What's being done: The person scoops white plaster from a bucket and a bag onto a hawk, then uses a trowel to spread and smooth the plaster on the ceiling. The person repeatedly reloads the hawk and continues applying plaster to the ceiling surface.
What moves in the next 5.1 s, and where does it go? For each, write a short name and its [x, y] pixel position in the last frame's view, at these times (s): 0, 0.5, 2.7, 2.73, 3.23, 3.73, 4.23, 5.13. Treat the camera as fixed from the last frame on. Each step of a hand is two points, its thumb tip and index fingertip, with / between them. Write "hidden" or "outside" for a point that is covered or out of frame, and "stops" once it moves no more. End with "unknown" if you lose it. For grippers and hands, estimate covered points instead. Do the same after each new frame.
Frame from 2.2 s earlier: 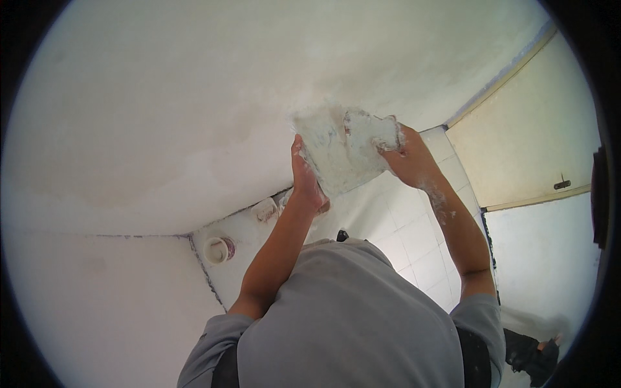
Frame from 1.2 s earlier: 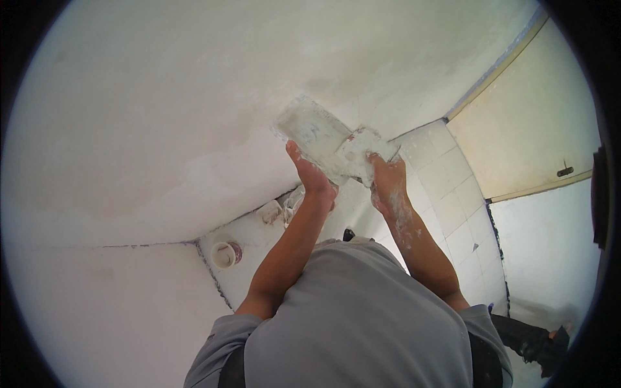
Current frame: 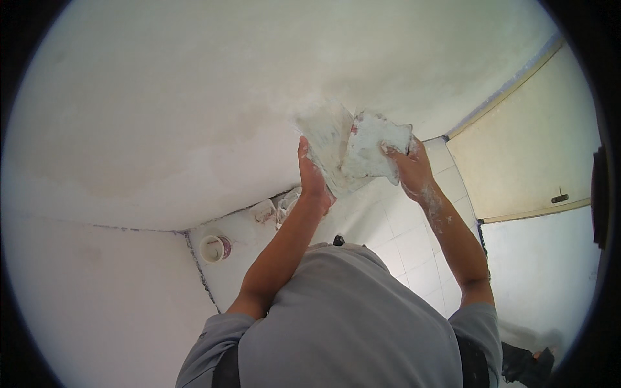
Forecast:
plaster-coated rectangular plastic tray: [332, 148] [344, 151] [362, 160] [362, 160] [364, 155] [370, 161] [365, 148] [351, 158]
plaster-coated flat scraper: [376, 146] [389, 149] [397, 171] [397, 170] [370, 191] [411, 146] [404, 122] [416, 92]
left hand: [305, 137]/[340, 129] [308, 138]/[339, 132] [344, 154]/[368, 147] [344, 154]/[368, 147] [336, 150]/[368, 144] [337, 149]/[366, 146] [336, 146]/[356, 134] [327, 162]/[340, 147]
right hand: [386, 148]/[384, 136] [388, 162]/[379, 140] [402, 168]/[397, 159] [402, 169]/[397, 159] [394, 202]/[374, 189] [414, 164]/[413, 150] [414, 121]/[401, 114] [419, 85]/[414, 83]

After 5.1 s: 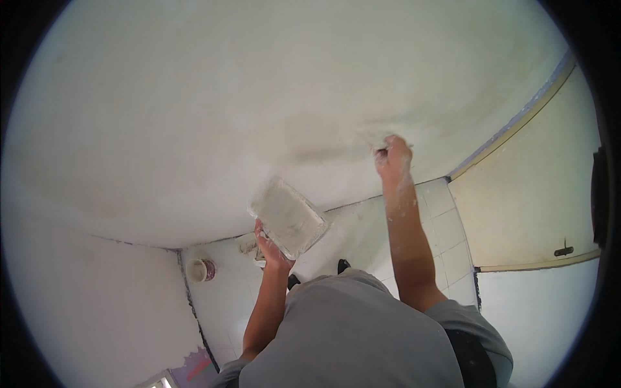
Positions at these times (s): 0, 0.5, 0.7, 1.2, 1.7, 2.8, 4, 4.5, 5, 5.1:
plaster-coated rectangular plastic tray: [288, 217] [291, 216] [291, 216] [289, 216] [278, 224] [281, 221] [306, 214] stops
plaster-coated flat scraper: [384, 141] [396, 124] [378, 129] [398, 144] [297, 154] [385, 137] [332, 186] [339, 236] [330, 231] [341, 200]
left hand: [259, 220]/[280, 204] [262, 218]/[283, 203] [264, 217]/[284, 204] [259, 218]/[277, 204] [253, 226]/[266, 211] [254, 227]/[268, 211] [273, 204]/[306, 196] stops
right hand: [387, 132]/[385, 129] [407, 127]/[406, 122] [380, 135]/[382, 128] [387, 147]/[401, 138] [313, 160]/[310, 144] [388, 148]/[391, 140] [333, 182]/[332, 164] [343, 241]/[326, 237] [335, 236]/[312, 230] [344, 213]/[335, 201]

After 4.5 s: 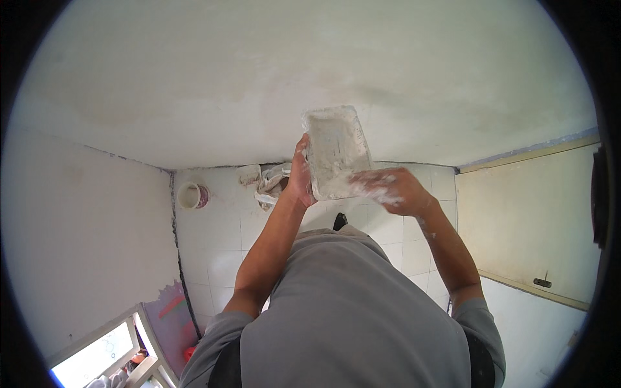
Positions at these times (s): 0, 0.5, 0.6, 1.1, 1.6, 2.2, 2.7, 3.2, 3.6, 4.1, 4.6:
plaster-coated rectangular plastic tray: [337, 152] [336, 153] [337, 155] [331, 159] [295, 188] [268, 216] [248, 218] [259, 216] [264, 218] [254, 218] [239, 224]
plaster-coated flat scraper: [366, 187] [358, 179] [378, 149] [370, 132] [343, 176] [288, 194] [261, 162] stops
open paper sack of plaster powder: [273, 185] [273, 185] [273, 185] [273, 185] [273, 185] [273, 185] [317, 183] [317, 185] [305, 189] [303, 180] [296, 180]
left hand: [305, 133]/[342, 135] [304, 137]/[340, 137] [305, 138]/[339, 137] [306, 153]/[329, 147] [273, 190]/[286, 182] [249, 221]/[258, 213] [229, 219]/[240, 215] [238, 217]/[248, 214] [245, 219]/[253, 215] [234, 222]/[244, 216] [222, 232]/[230, 224]
right hand: [373, 192]/[359, 183] [367, 185]/[348, 171] [383, 163]/[379, 147] [387, 130]/[380, 127] [354, 170]/[352, 169] [294, 192]/[296, 188] [281, 167]/[288, 168] [302, 171]/[304, 168] [288, 183]/[289, 180] [261, 177]/[263, 171] [264, 171]/[262, 167]

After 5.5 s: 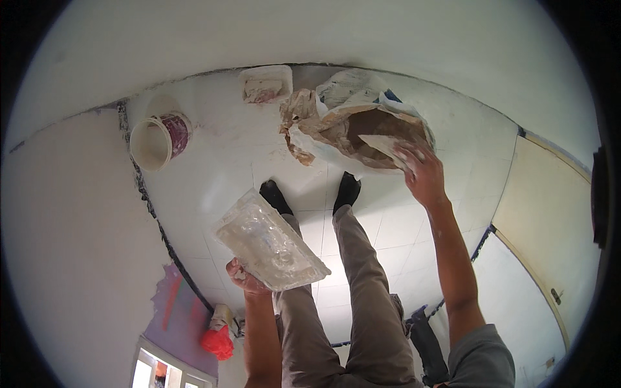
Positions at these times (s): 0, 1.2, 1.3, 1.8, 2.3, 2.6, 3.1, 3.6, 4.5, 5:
plaster-coated rectangular plastic tray: [269, 242] [272, 240] [273, 238] [274, 238] [273, 243] [272, 247] [275, 241] [305, 170] [314, 148] [313, 151]
plaster-coated flat scraper: [390, 148] hidden hidden [376, 142] [371, 135] [373, 131] [369, 137] [369, 141] [351, 119] [384, 147]
left hand: [229, 261]/[244, 236] [233, 257]/[252, 234] [234, 255]/[252, 232] [232, 256]/[250, 231] [227, 261]/[247, 238] [228, 267]/[246, 241] [227, 259]/[249, 232] [280, 165]/[301, 160] [265, 132]/[304, 124] [246, 132]/[302, 116]
right hand: [407, 161]/[396, 147] [355, 101]/[359, 92] [356, 102]/[361, 93] [364, 107]/[369, 100] [375, 122]/[383, 112] [380, 130]/[390, 122] [379, 145]/[384, 122] [383, 152]/[383, 122] [366, 136]/[372, 115] [391, 166]/[408, 145]

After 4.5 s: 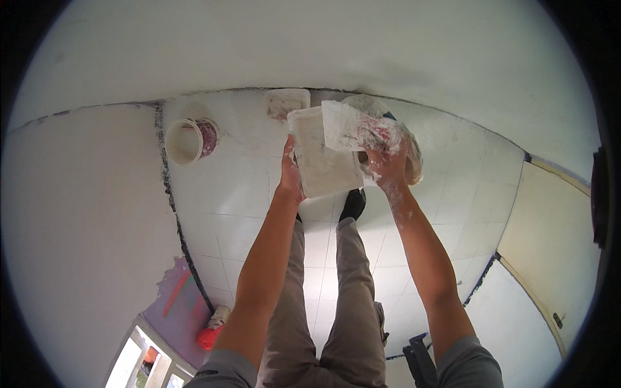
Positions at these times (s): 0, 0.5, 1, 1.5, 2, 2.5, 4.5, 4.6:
plaster-coated rectangular plastic tray: [325, 151] [323, 146] [307, 154] [254, 187] [180, 233] [169, 220] [171, 193] [170, 189]
plaster-coated flat scraper: [355, 129] [368, 138] [354, 136] [345, 116] [254, 151] [286, 128] [241, 115] [241, 115]
left hand: [289, 135]/[319, 133] [277, 127]/[317, 121] [258, 141]/[300, 128] [191, 179]/[243, 151] [149, 244]/[165, 223] [147, 227]/[156, 210] [155, 198]/[166, 188] [155, 195]/[167, 185]
right hand: [366, 142]/[371, 127] [373, 150]/[382, 134] [357, 161]/[374, 133] [358, 173]/[403, 110] [257, 186]/[259, 156] [293, 128]/[290, 124] [182, 144]/[187, 137] [179, 143]/[184, 136]

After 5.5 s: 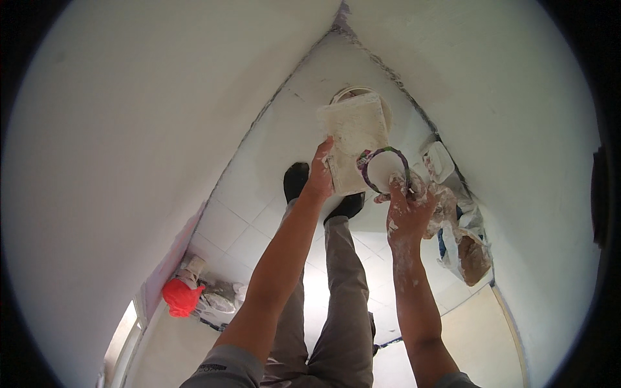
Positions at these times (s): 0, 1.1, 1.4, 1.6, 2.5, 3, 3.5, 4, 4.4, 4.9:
plaster-coated rectangular plastic tray: [355, 144] [365, 148] [366, 149] [366, 149] [365, 148] [366, 149] [366, 148] [324, 144] [308, 146] [333, 161]
small purple-rimmed cup: [385, 171] [386, 174] [384, 175] [385, 175] [370, 175] [375, 165] [384, 164] [413, 158] [360, 122] [367, 134]
left hand: [328, 137]/[353, 131] [340, 139]/[362, 135] [342, 141]/[363, 136] [343, 141]/[364, 134] [341, 140]/[361, 134] [345, 140]/[361, 132] [341, 140]/[360, 135] [291, 136]/[314, 132] [274, 142]/[293, 133] [295, 151]/[312, 144]
right hand: [383, 189]/[401, 172] [394, 190]/[400, 183] [394, 186]/[398, 179] [396, 186]/[400, 179] [380, 186]/[389, 182] [386, 180]/[391, 169] [392, 183]/[395, 173] [414, 179]/[422, 163] [361, 130]/[363, 120] [416, 171]/[430, 166]

